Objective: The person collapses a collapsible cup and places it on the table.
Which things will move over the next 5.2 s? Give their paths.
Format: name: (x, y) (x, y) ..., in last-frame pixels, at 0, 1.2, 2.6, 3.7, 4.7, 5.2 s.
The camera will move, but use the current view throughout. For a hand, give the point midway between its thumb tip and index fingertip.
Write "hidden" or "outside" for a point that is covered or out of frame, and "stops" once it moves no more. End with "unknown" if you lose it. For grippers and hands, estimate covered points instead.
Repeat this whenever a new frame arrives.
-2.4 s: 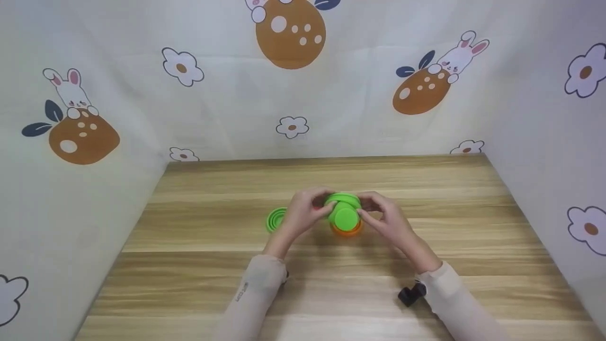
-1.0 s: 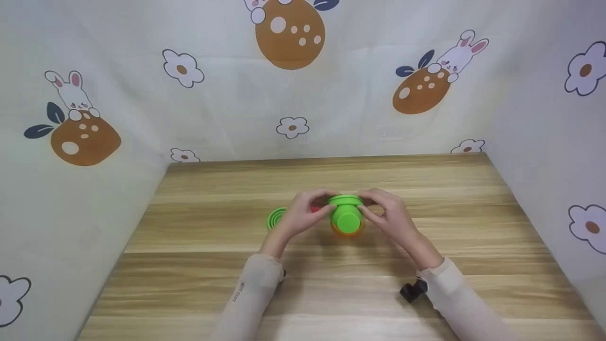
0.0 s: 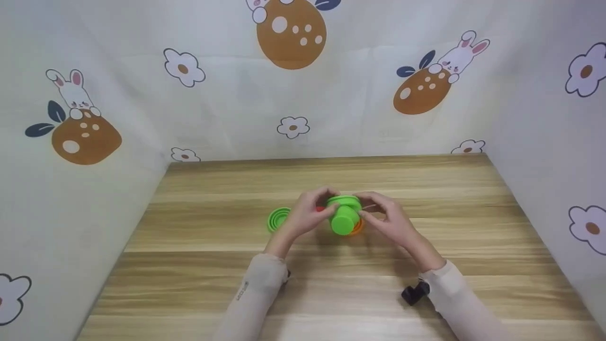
green collapsible cup: (344, 213) (349, 215) (347, 211) (348, 206) (345, 200) (350, 211)

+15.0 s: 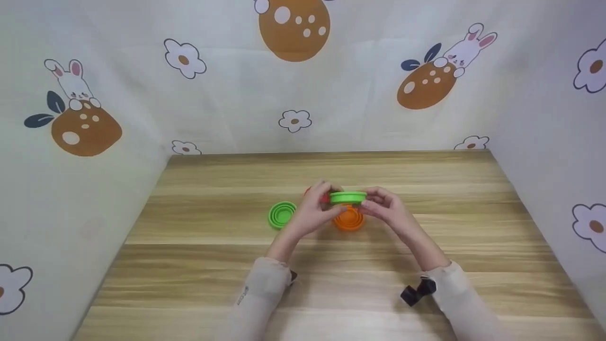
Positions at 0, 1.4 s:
green collapsible cup: (347, 197) (370, 186)
left hand: (341, 203) (351, 186)
right hand: (357, 201) (378, 189)

